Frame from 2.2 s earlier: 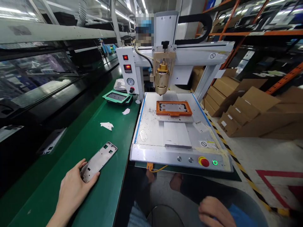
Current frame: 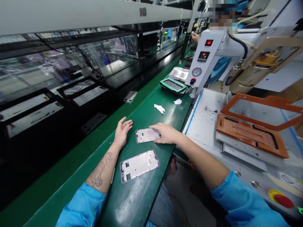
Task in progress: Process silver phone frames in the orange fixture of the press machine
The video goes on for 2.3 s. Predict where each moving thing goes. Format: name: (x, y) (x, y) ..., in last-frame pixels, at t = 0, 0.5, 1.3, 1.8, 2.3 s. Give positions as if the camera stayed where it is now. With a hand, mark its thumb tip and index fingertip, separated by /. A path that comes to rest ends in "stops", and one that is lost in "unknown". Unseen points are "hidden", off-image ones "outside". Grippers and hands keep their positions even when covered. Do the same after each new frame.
silver phone frame: (148, 135) (158, 123) (230, 127) (243, 129) (246, 133)
orange hinged fixture lid: (262, 112) (262, 112) (262, 112) (262, 112) (245, 133)
left hand: (130, 124)/(127, 117) (147, 139)/(147, 128) (139, 129)/(132, 121) (140, 130)/(134, 121) (136, 129)/(130, 120)
right hand: (154, 141)/(148, 127) (157, 130)/(164, 120) (229, 137)/(230, 122) (246, 130)/(250, 123) (264, 158)/(262, 147)

